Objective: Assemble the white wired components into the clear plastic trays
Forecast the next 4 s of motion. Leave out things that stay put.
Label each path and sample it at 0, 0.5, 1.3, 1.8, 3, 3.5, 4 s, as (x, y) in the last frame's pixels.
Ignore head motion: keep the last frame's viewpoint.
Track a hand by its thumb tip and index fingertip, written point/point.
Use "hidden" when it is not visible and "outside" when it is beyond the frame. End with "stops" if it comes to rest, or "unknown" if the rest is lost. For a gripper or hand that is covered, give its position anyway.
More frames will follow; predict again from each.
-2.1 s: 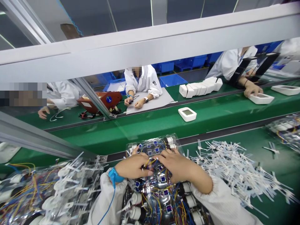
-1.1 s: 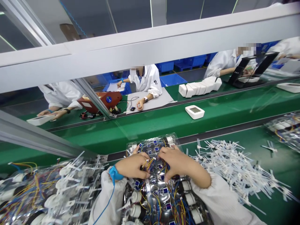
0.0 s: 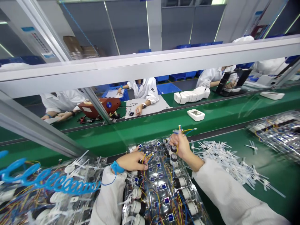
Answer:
bunch of white wired pump components: (174, 154) (195, 151) (172, 157) (174, 156) outside (125, 186) (128, 188)
left hand: (147, 169)/(145, 169) (151, 167)/(149, 166) (153, 166)/(150, 165) (155, 166)/(153, 165) (116, 194)/(114, 182) (124, 169)/(123, 164) (127, 171)/(126, 156)
right hand: (176, 132)/(178, 142) (205, 122)/(203, 137) (175, 169)/(171, 170) (178, 168)/(178, 170) (90, 208)/(95, 213) (183, 139)/(181, 132) (177, 154)/(175, 149)

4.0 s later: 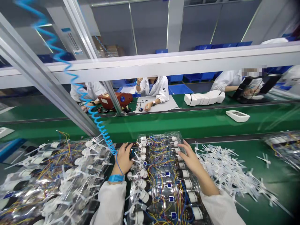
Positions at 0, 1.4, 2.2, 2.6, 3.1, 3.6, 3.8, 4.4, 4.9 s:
bunch of white wired pump components: (131, 170) (127, 159) stops
white and black wired pump: hidden (145, 152) (153, 150) (165, 154) (165, 150) (170, 147) (180, 150) (181, 146) (182, 144)
left hand: (131, 157)/(132, 144) (107, 139)/(108, 138) (147, 219)/(164, 208) (167, 167)/(166, 160) (167, 168)/(166, 162) (163, 176)/(159, 168) (160, 179)/(157, 171) (161, 181)/(159, 172) (163, 177)/(164, 173)
right hand: (178, 151)/(177, 146) (167, 153)/(163, 153) (150, 151)/(147, 150) (162, 161)/(158, 159) (163, 152)/(157, 151) (166, 150)/(165, 149) (172, 152)/(173, 154) (172, 150)/(174, 151) (185, 141)/(174, 141)

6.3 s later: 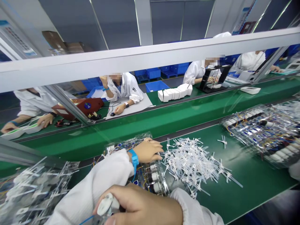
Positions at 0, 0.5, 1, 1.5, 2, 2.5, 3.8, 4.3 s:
white and black wired pump: (108, 207) (116, 194) (116, 186) (118, 183) (126, 174) (132, 157) (118, 162) (118, 166)
white connector with translucent tubes: hidden hidden hidden (167, 142) (120, 144) (56, 149) (103, 162) (105, 164)
left hand: (162, 158)/(162, 152) (170, 149)/(169, 146) unknown
right hand: outside/(105, 219) (109, 216)/(104, 204) (113, 202)/(108, 197) (115, 196)/(108, 191) (122, 185)/(118, 177) (128, 161)/(127, 157) (115, 165)/(117, 162) (111, 173)/(112, 166)

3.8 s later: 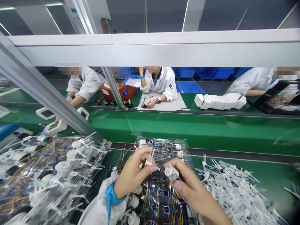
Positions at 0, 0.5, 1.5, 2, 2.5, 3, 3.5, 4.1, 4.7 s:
white and black wired pump: (172, 174) (167, 176) (171, 169) (169, 170) (164, 178) (171, 172) (169, 173) (167, 176) (166, 175)
white connector with translucent tubes: (150, 162) (150, 164) (152, 171) (152, 166) (152, 172) (154, 165) (156, 168) (158, 171) (158, 171)
left hand: (154, 166)/(151, 147) (156, 169)/(151, 154) (154, 185)/(156, 177) (149, 164)/(156, 163) (163, 187)/(167, 179) (153, 170)/(160, 162) (155, 170)/(159, 168) (158, 171)/(159, 169) (158, 171)/(160, 169)
right hand: (174, 179)/(165, 170) (164, 184)/(157, 170) (169, 173)/(163, 165) (165, 175)/(161, 166) (158, 186)/(157, 181) (171, 179)/(162, 168) (167, 179)/(161, 169) (167, 185)/(161, 176) (165, 185)/(160, 175)

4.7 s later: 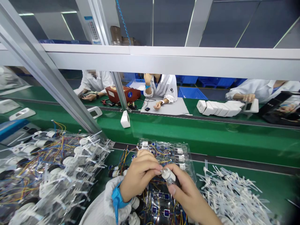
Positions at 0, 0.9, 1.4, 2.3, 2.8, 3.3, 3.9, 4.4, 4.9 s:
white and black wired pump: (169, 176) (167, 179) (167, 179) (168, 178) (169, 180) (170, 179) (169, 180) stops
white connector with translucent tubes: (161, 171) (160, 173) (161, 173) (161, 173) (162, 174) (163, 174) (163, 175) (162, 177) (162, 178)
left hand: (161, 172)/(163, 170) (161, 171)/(163, 171) (162, 172)/(164, 173) (164, 173)/(165, 175) (163, 174)/(165, 172) (162, 173)/(165, 172) (163, 173)/(164, 175) (164, 175)/(165, 178) (165, 177)/(166, 180)
right hand: (168, 184)/(162, 176) (164, 187)/(160, 175) (161, 187)/(158, 177) (162, 182)/(163, 185) (166, 186)/(166, 188) (167, 184)/(168, 187) (166, 188)/(165, 187) (163, 188)/(164, 188) (167, 191)/(162, 188)

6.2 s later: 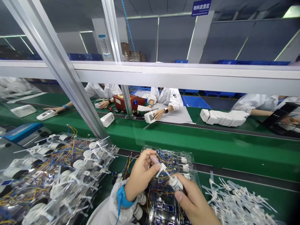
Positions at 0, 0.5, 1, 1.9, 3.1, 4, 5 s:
white and black wired pump: (176, 184) (170, 184) (171, 180) (171, 180) (171, 181) (171, 182) (187, 170)
white connector with translucent tubes: (162, 167) (160, 168) (162, 169) (164, 172) (167, 176) (168, 176) (180, 159)
left hand: (159, 164)/(156, 153) (158, 168)/(159, 169) (163, 175)/(166, 180) (164, 179)/(167, 182) (168, 180)/(170, 184) (167, 183)/(171, 188) (199, 180)/(191, 165)
right hand: (172, 188)/(168, 186) (167, 188)/(163, 183) (167, 186)/(163, 176) (166, 187)/(163, 179) (166, 186)/(165, 184) (166, 190)/(165, 187) (190, 182)/(188, 158)

